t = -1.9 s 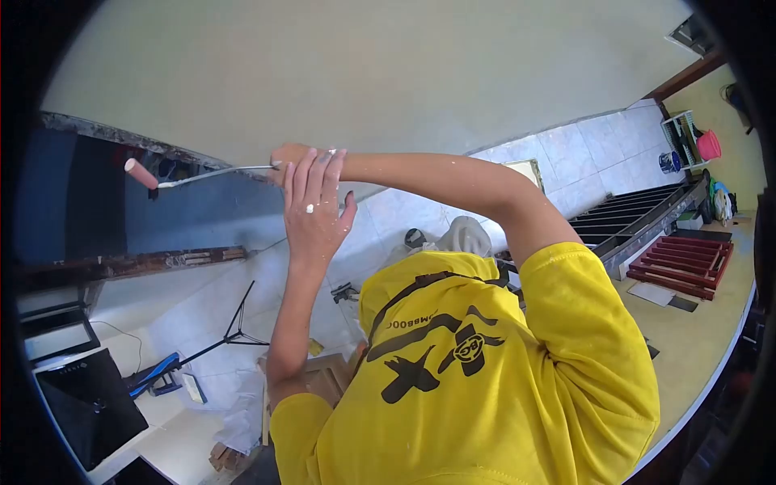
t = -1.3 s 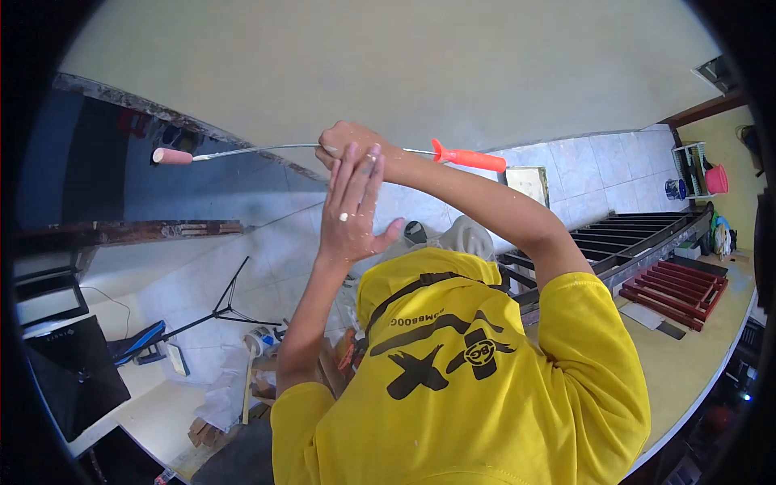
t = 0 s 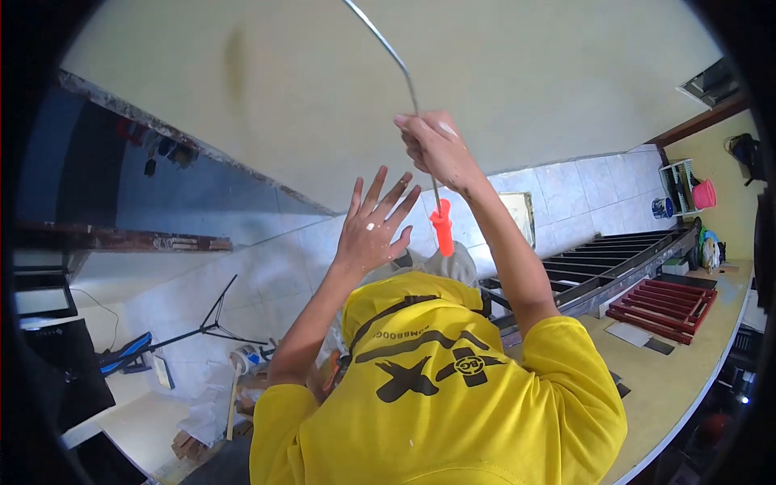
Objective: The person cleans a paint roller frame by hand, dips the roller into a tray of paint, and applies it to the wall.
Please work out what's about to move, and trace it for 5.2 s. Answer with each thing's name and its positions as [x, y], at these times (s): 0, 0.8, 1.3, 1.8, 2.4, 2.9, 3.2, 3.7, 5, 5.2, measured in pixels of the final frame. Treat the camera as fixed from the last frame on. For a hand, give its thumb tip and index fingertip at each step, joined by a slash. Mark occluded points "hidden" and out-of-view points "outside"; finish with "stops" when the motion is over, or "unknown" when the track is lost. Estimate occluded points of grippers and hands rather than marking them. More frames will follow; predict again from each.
long paint roller with pink sleeve and orange handle: [411, 87] [587, 135] [639, 182] [652, 194] [656, 202] [655, 203] [657, 204] [656, 207] [652, 206] [645, 194]
left hand: [408, 229]/[419, 190] [569, 209]/[571, 146] [613, 211]/[617, 196] [630, 230]/[630, 211] [630, 201]/[636, 182] [627, 179]/[625, 173] [622, 185]/[619, 182] [627, 192]/[626, 190] [614, 185]/[607, 193] [595, 176]/[591, 189]
right hand: [399, 119]/[425, 141] [579, 135]/[561, 158] [636, 181]/[619, 191] [652, 196]/[633, 200] [655, 200]/[638, 200] [646, 191]/[633, 187] [653, 198]/[632, 193] [652, 201]/[633, 197] [648, 199]/[631, 203] [642, 195]/[624, 207]

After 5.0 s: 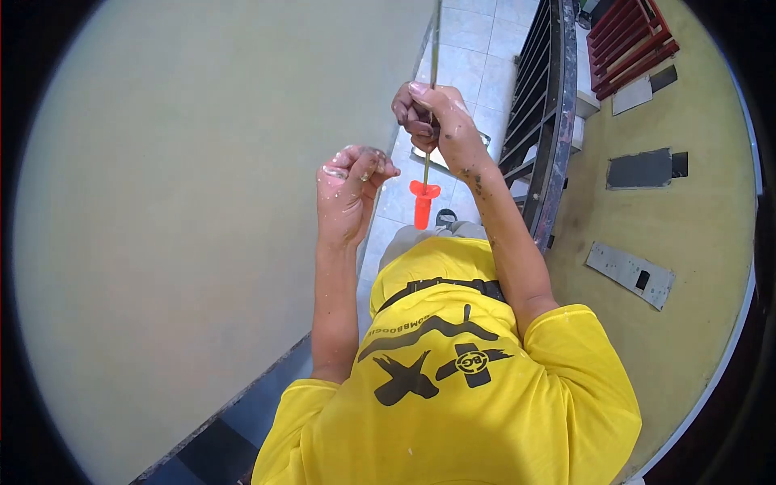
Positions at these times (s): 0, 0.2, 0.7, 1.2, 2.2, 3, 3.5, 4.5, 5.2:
long paint roller with pink sleeve and orange handle: [434, 75] [415, 73] [365, 97] [354, 134] [355, 133] [313, 121] [268, 127] [426, 51] [384, 90]
left hand: [362, 152]/[373, 164] [353, 157]/[373, 165] [359, 156]/[358, 138] [345, 150]/[340, 133] [349, 171]/[338, 161] [385, 208]/[370, 190] [379, 195]/[364, 176] [403, 185]/[366, 142] [374, 201]/[363, 210]
right hand: [413, 86]/[411, 120] [410, 86]/[421, 122] [392, 112]/[401, 121] [381, 133]/[387, 129] [381, 131]/[390, 133] [348, 104]/[350, 105] [304, 105]/[308, 108] [410, 7]/[423, 18] [386, 39]/[401, 59]

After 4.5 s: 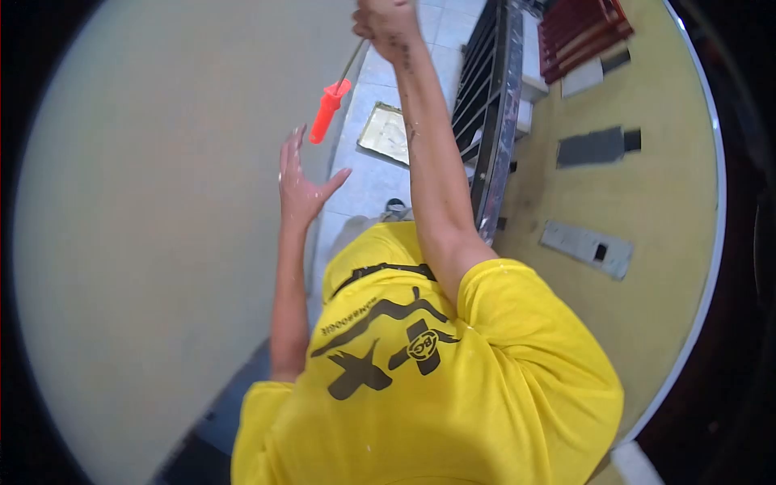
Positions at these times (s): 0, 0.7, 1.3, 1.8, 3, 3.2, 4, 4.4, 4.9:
long paint roller with pink sleeve and orange handle: [366, 34] [324, 75] [307, 84] [365, 50] [299, 30] [299, 31] outside [263, 11] [190, 48]
left hand: [346, 169]/[307, 128] [318, 187]/[308, 198] [330, 206]/[323, 212] [365, 212]/[357, 214] [312, 210]/[309, 224] [317, 208]/[314, 222] [311, 234]/[310, 223] [338, 207]/[302, 174] [304, 149]/[304, 134]
right hand: outside/[365, 3] [328, 25]/[342, 44] [371, 28]/[292, 27] [398, 19]/[293, 4] [257, 43]/[291, 65] [254, 45]/[289, 67] outside/[358, 31] [243, 46]/[269, 79] [189, 57]/[218, 83]

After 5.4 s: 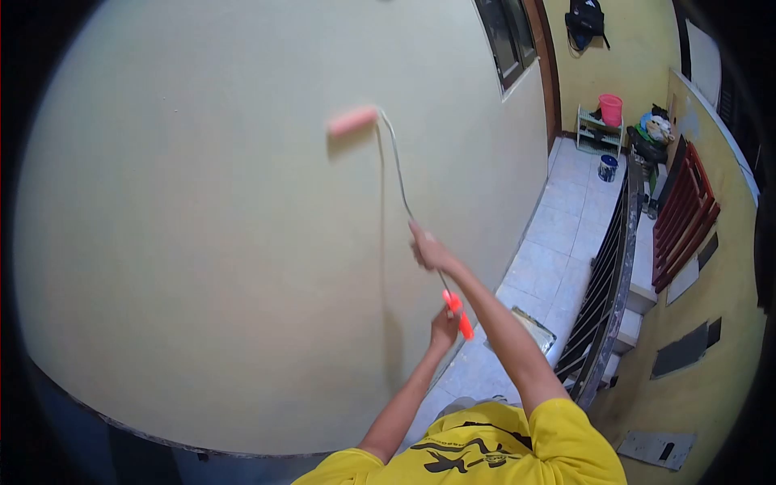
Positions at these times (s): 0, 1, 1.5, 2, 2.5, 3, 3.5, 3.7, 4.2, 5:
long paint roller with pink sleeve and orange handle: [411, 216] [258, 203] [287, 230] [290, 222] [256, 188] [262, 176] [261, 169] [305, 215] [468, 347] [452, 374]
left hand: [458, 311]/[456, 306] [354, 308]/[365, 310] [376, 337]/[385, 340] [372, 334]/[382, 338] [346, 327]/[355, 330] [363, 319]/[374, 327] [359, 308]/[370, 314] [388, 321]/[396, 329] [426, 411]/[419, 414] [418, 403]/[412, 408]
right hand: [414, 222]/[424, 253] [261, 216]/[283, 245] [283, 240]/[304, 273] [283, 233]/[306, 263] [254, 201]/[276, 238] [265, 191]/[287, 227] [265, 180]/[288, 215] [303, 229]/[327, 254] [535, 320]/[540, 316] [610, 305]/[628, 299]

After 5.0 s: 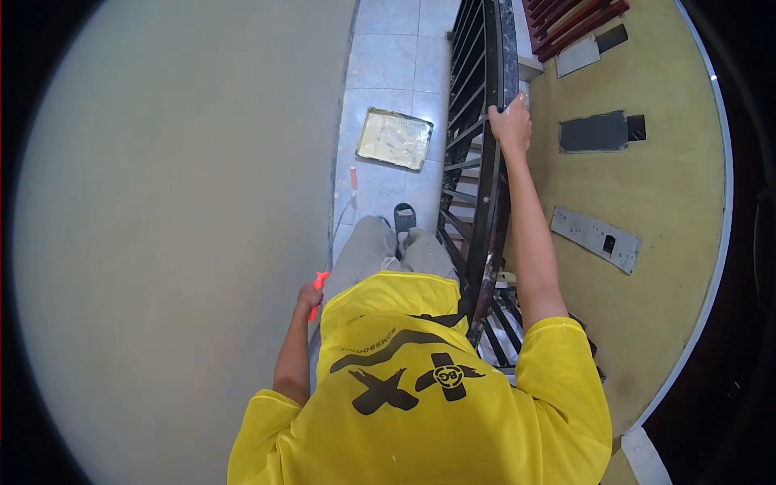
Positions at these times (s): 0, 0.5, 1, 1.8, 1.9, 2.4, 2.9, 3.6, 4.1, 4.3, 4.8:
long paint roller with pink sleeve and orange handle: [333, 236] [335, 195] [332, 115] [347, 4] outside outside outside outside outside outside outside
left hand: [321, 288]/[319, 295] [321, 238]/[317, 246] [321, 160]/[318, 168] [334, 22]/[332, 27] [340, 5]/[339, 9] outside outside outside outside outside outside
right hand: [497, 108]/[522, 98] [494, 102]/[512, 94] [494, 94]/[511, 93] outside outside outside outside outside outside outside outside

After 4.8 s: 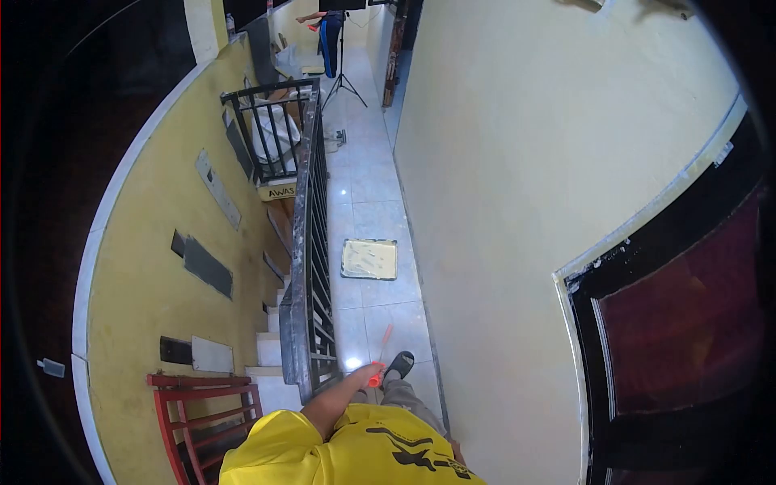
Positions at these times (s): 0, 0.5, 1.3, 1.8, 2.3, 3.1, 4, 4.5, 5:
long paint roller with pink sleeve and orange handle: [381, 353] [380, 297] [376, 259] [365, 248] [372, 244] [380, 235] [370, 241] stops
left hand: [384, 366]/[382, 369] [383, 320]/[383, 322] [369, 274]/[368, 279] [356, 262]/[353, 266] [363, 254]/[360, 258] [368, 237]/[363, 240] [350, 247]/[352, 245] [344, 248]/[345, 248] [343, 245]/[340, 245]
right hand: [442, 436]/[443, 437] [475, 346]/[471, 349] [464, 349]/[461, 351] [454, 317]/[449, 321] [436, 332]/[430, 337] [414, 371]/[413, 378] [402, 318]/[409, 345] [396, 334]/[400, 355] [393, 361]/[389, 374]

